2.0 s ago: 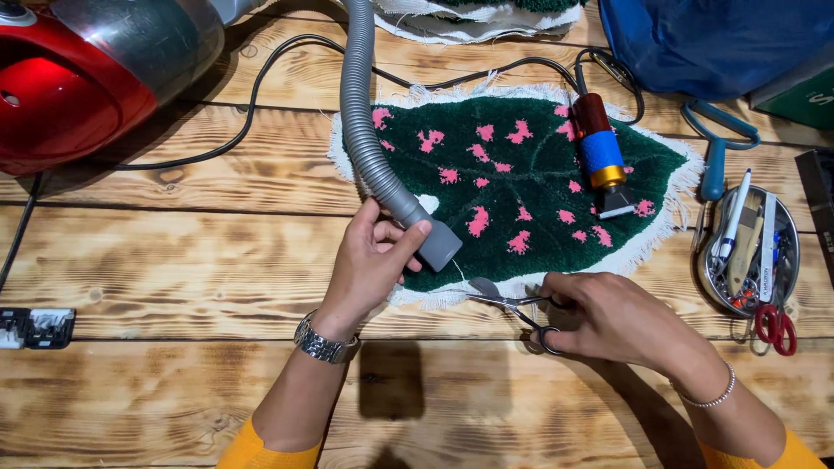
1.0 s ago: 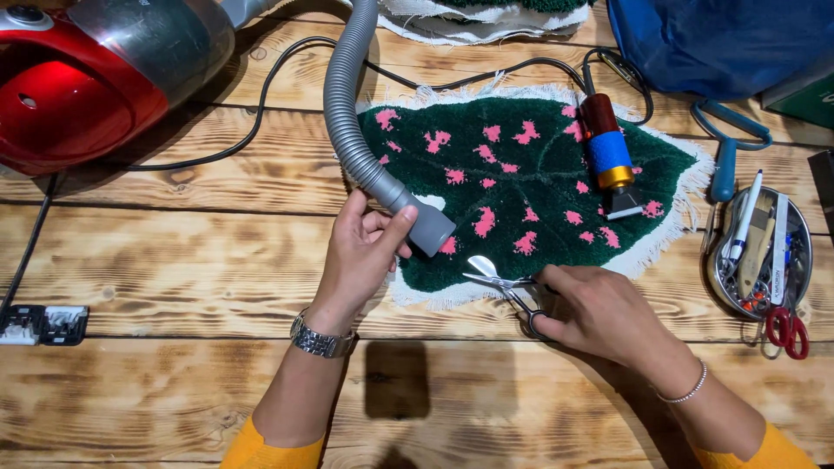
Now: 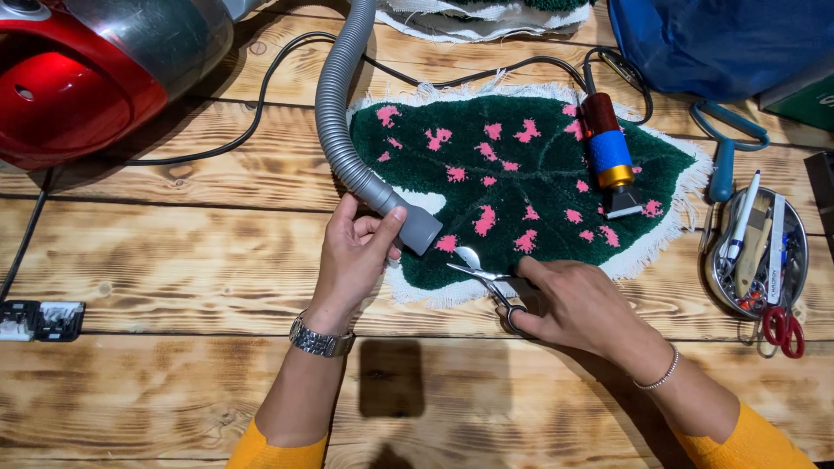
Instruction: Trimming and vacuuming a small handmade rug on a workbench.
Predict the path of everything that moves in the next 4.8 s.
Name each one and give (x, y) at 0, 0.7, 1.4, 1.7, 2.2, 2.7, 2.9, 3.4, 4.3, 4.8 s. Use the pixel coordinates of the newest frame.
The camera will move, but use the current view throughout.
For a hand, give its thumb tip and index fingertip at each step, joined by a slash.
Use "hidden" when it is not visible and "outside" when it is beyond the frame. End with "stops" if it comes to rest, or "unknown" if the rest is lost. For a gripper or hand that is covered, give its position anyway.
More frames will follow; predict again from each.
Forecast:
grey vacuum hose with nozzle: (334, 128) (331, 130) (329, 133) (328, 134) (328, 134) (321, 134) (319, 134) (318, 137) (330, 137) (336, 137)
silver duckbill scissors: (490, 283) (476, 281) (475, 281) (471, 287) (474, 289) (476, 288) (465, 282) (474, 264) (470, 280) (473, 279)
left hand: (402, 213)/(390, 196) (396, 214)/(386, 195) (395, 214)/(384, 195) (395, 214)/(383, 196) (393, 213)/(383, 195) (386, 211)/(375, 191) (385, 210)/(374, 193) (384, 209)/(374, 191) (392, 213)/(382, 194) (397, 215)/(386, 196)
right hand: (516, 315)/(535, 285) (501, 312)/(520, 278) (503, 306)/(511, 281) (496, 317)/(513, 282) (504, 314)/(514, 287) (505, 313)/(515, 287) (493, 310)/(502, 272) (499, 295)/(510, 263) (497, 311)/(506, 279) (500, 309)/(508, 279)

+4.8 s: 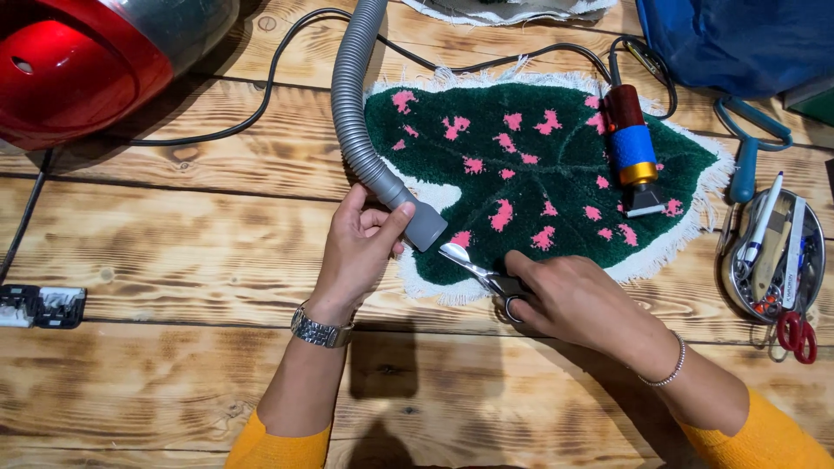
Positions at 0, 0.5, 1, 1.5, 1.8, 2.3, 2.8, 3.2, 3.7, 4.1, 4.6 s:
grey vacuum hose with nozzle: (349, 125) (344, 123) (331, 121) (240, 95) (292, 94) (300, 105) (334, 117) (307, 110) (321, 115) (326, 115) (315, 116)
silver duckbill scissors: (485, 275) (506, 269) (504, 267) (472, 193) (460, 215) (424, 228) (469, 182) (421, 230) (440, 211) (456, 197) (466, 216)
left hand: (409, 207)/(399, 187) (413, 213)/(400, 187) (398, 204)/(384, 180) (346, 185)/(326, 165) (366, 189)/(353, 168) (367, 191)/(355, 172) (399, 202)/(389, 179) (379, 188)/(367, 172) (390, 193)/(381, 177) (393, 196)/(383, 177) (384, 193)/(375, 176)
right hand: (511, 306)/(520, 276) (525, 305)/(548, 269) (525, 307)/(538, 264) (474, 226)/(490, 203) (466, 241)/(468, 218) (441, 246)/(439, 221) (461, 218)/(462, 201) (445, 247)/(445, 222) (450, 235)/(454, 216) (457, 231)/(459, 211) (500, 235)/(493, 208)

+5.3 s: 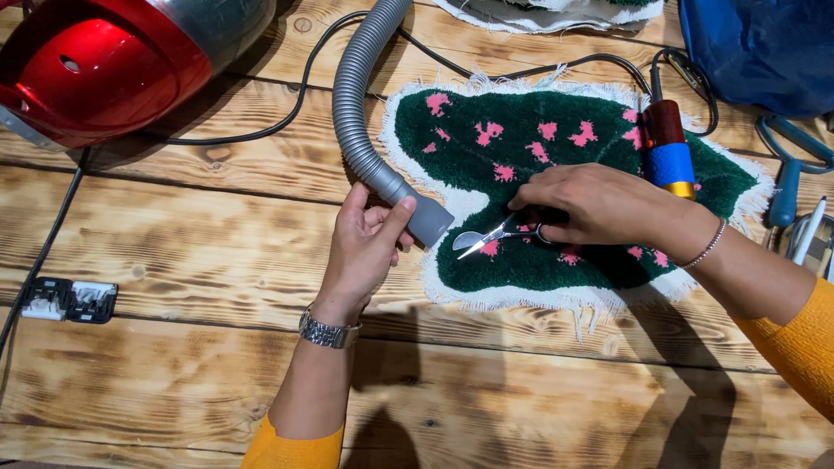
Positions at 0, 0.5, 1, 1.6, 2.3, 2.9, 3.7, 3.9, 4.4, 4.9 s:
grey vacuum hose with nozzle: (351, 122) (359, 124) (367, 126) (354, 123) (358, 127) (355, 126) (352, 124) (334, 120) (354, 123) (350, 125)
silver duckbill scissors: (499, 233) (498, 234) (499, 232) (499, 237) (489, 243) (488, 243) (488, 246) (488, 244) (489, 242) (482, 247)
left hand: (412, 202)/(401, 183) (417, 206)/(409, 186) (423, 210)/(414, 193) (413, 205)/(405, 186) (412, 210)/(403, 190) (409, 207)/(399, 188) (408, 204)/(398, 185) (401, 199)/(391, 178) (413, 205)/(404, 184) (407, 203)/(398, 183)
right hand: (544, 236)/(512, 207) (540, 241)/(509, 212) (541, 238)/(514, 217) (541, 242)/(517, 221) (531, 250)/(501, 225) (530, 251)/(501, 226) (528, 260)/(506, 228) (531, 252)/(509, 229) (529, 252)/(511, 229) (516, 266)/(490, 228)

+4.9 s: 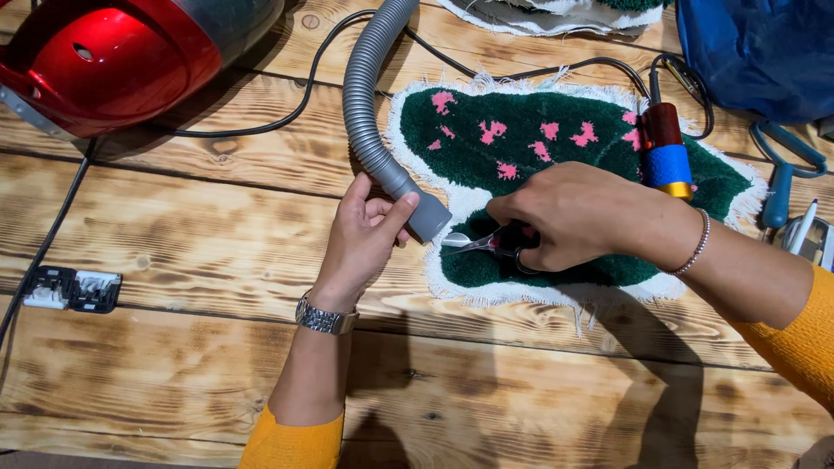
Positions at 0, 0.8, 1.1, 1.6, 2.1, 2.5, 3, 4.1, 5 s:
grey vacuum hose with nozzle: (360, 119) (362, 119) (359, 120) (361, 120) (367, 124) (373, 126) (374, 125) (383, 128) (389, 134)
silver duckbill scissors: (489, 242) (491, 238) (491, 249) (489, 249) (484, 249) (486, 248) (490, 252) (503, 283) (495, 289)
left hand: (415, 197)/(406, 177) (416, 196)/(406, 180) (415, 195)/(404, 176) (415, 198)/(406, 179) (417, 204)/(407, 187) (416, 212)/(409, 188) (416, 213)/(410, 192) (425, 216)/(419, 196) (427, 223)/(420, 203)
right hand: (523, 260)/(497, 224) (533, 243)/(506, 221) (529, 264)/(506, 229) (531, 257)/(498, 225) (524, 251)/(497, 229) (527, 250)/(497, 227) (528, 252)/(495, 235) (534, 306)/(530, 279) (540, 311)/(535, 296)

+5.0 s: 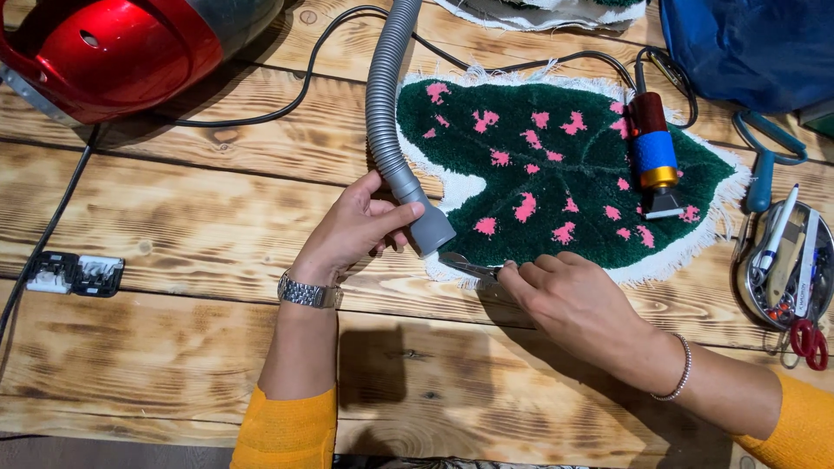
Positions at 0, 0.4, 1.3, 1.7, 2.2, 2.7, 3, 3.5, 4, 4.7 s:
grey vacuum hose with nozzle: (382, 124) (379, 125) (380, 124) (379, 123) (380, 123) (380, 125) (379, 124) (377, 122) (376, 122) (397, 112)
silver duckbill scissors: (486, 274) (484, 276) (509, 270) (502, 267) (501, 268) (504, 267) (496, 268) (503, 266) (510, 265) (537, 259)
left hand: (419, 209)/(412, 192) (419, 208)/(410, 191) (420, 209)/(412, 191) (420, 210)/(413, 192) (420, 210)/(413, 192) (420, 209)/(413, 191) (420, 209)/(413, 191) (419, 204)/(409, 187) (421, 203)/(412, 183) (451, 200)/(438, 172)
right hand: (529, 295)/(525, 280) (517, 302)/(522, 285) (535, 299)/(538, 263) (528, 287)/(525, 260) (527, 292)/(531, 264) (530, 292)/(536, 266) (525, 293)/(532, 272) (531, 294)/(545, 271) (538, 291)/(552, 266) (563, 293)/(578, 260)

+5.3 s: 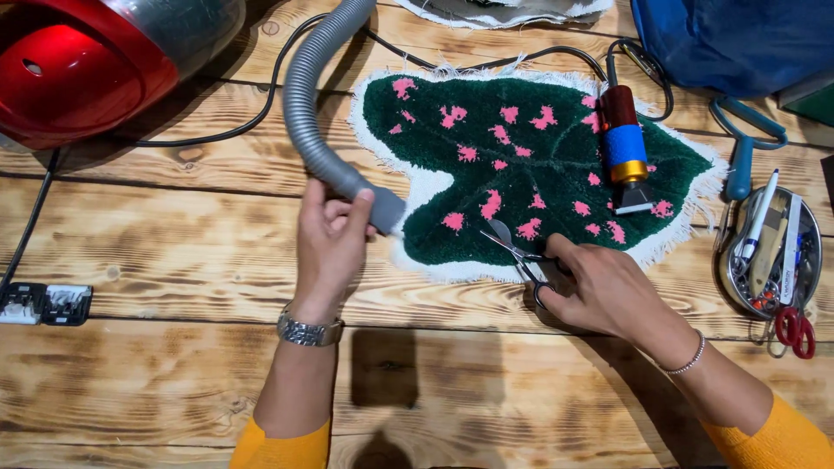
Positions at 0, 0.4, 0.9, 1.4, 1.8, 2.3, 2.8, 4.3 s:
grey vacuum hose with nozzle: (300, 112) (269, 72) (329, 68) (334, 58) (405, 56) (417, 40) (470, 43) (442, 60)
silver duckbill scissors: (521, 257) (521, 259) (518, 262) (521, 267) (586, 249) (583, 246) (590, 252) (571, 252)
left hand: (369, 193)/(352, 171) (363, 155)/(352, 131) (416, 159)/(391, 138) (417, 163)/(393, 144) (493, 191)/(472, 171) (505, 151)/(480, 114) (533, 163)/(512, 133) (519, 190)/(502, 166)
right hand: (544, 288)/(561, 263) (542, 291)/(557, 265) (541, 295)/(555, 270) (545, 301)/(553, 267) (585, 288)/(601, 256) (598, 281)/(610, 251) (611, 293)/(629, 271) (593, 288)/(611, 264)

